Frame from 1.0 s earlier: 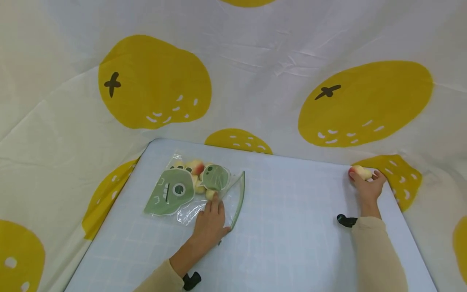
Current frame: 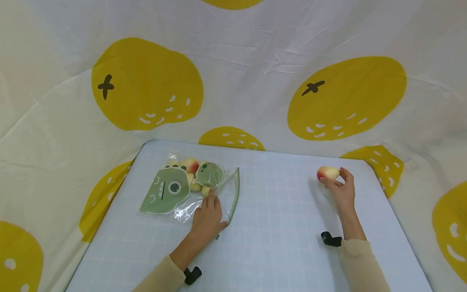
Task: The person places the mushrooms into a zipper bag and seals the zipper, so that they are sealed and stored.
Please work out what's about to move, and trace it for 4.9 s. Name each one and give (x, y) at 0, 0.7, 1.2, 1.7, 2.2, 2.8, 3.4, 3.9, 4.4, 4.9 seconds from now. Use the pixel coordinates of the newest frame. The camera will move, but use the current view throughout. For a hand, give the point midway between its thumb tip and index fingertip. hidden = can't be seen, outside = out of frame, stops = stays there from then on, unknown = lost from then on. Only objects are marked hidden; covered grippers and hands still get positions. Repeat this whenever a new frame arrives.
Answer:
cream and red toy mushroom: (328, 174) (295, 179) (276, 179) (255, 183) (238, 188) (233, 189) (231, 189) (229, 187) (228, 181) (227, 176)
right hand: (334, 173) (300, 179) (280, 179) (257, 183) (240, 187) (234, 188) (236, 193) (233, 196) (229, 189) (223, 186)

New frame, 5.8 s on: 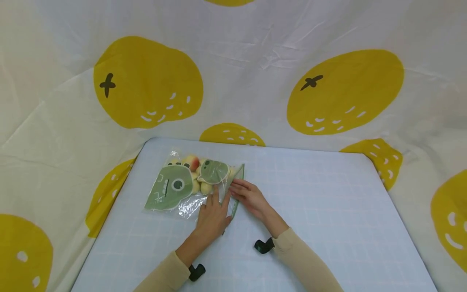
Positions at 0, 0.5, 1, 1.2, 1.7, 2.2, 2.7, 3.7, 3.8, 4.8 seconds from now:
left hand: (229, 206) (230, 206) (230, 210) (230, 213) (230, 220) (228, 223) (228, 223) (227, 228) (227, 228) (229, 220)
right hand: (233, 186) (238, 187) (245, 191) (246, 194) (245, 207) (240, 222) (235, 229) (233, 222) (234, 222) (230, 218)

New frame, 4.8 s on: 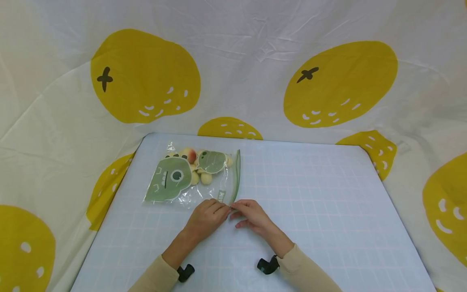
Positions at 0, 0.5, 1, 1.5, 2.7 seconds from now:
right hand: (229, 210) (229, 210) (230, 204) (233, 191) (237, 157)

